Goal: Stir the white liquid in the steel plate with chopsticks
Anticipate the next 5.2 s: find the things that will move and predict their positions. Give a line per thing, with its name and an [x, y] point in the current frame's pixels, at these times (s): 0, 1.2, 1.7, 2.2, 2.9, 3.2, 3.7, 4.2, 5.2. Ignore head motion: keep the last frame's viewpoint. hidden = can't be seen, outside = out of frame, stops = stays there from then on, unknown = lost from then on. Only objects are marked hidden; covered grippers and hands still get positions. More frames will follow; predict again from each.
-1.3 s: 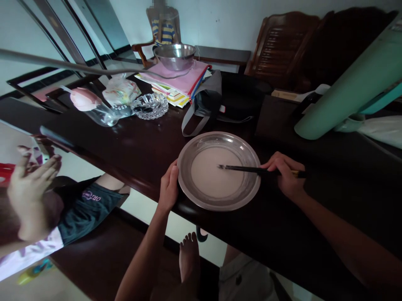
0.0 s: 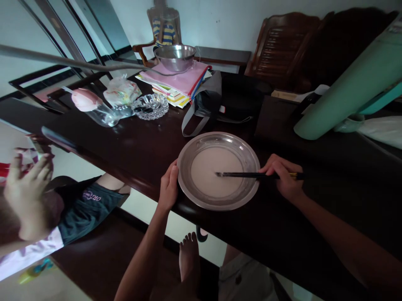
pair of black chopsticks: [260, 176] [262, 170] [251, 174] [262, 172] [255, 177] [257, 177] [258, 168] [252, 177] [252, 174]

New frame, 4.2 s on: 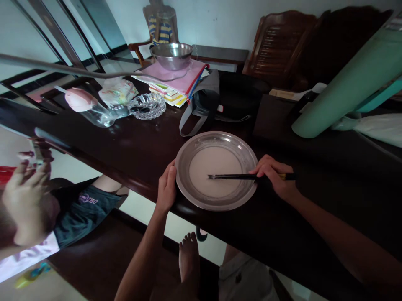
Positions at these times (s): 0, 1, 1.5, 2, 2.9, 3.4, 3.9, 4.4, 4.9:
pair of black chopsticks: [252, 176] [251, 174] [261, 171] [253, 171] [252, 177] [261, 171] [252, 170] [256, 178] [259, 169]

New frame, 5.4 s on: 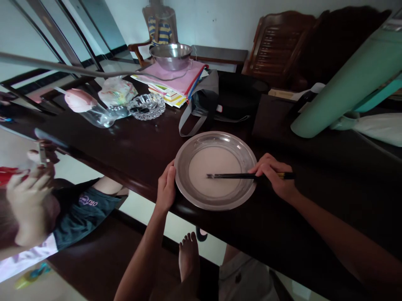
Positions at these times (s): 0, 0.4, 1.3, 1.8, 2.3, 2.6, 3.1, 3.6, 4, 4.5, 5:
pair of black chopsticks: [251, 176] [254, 170] [252, 171] [254, 177] [259, 169] [260, 172] [251, 172] [252, 177] [251, 171] [257, 175] [257, 168]

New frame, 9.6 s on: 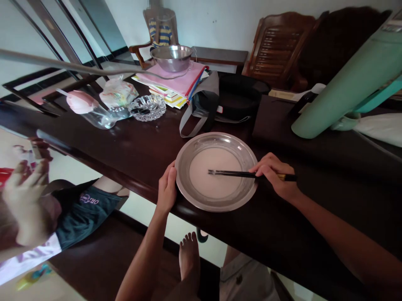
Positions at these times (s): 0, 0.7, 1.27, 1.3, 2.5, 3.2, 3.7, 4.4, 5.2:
pair of black chopsticks: [252, 175] [256, 169] [252, 173] [255, 170] [252, 174] [257, 169] [255, 178] [251, 174] [263, 173]

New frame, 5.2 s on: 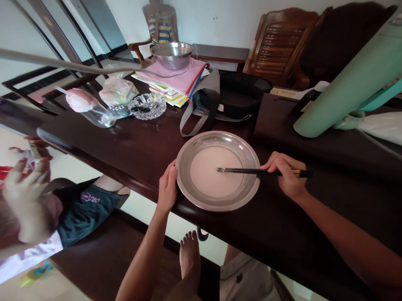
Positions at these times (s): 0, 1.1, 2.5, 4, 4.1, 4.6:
pair of black chopsticks: [263, 172] [252, 175] [261, 168] [253, 169] [263, 168] [252, 172]

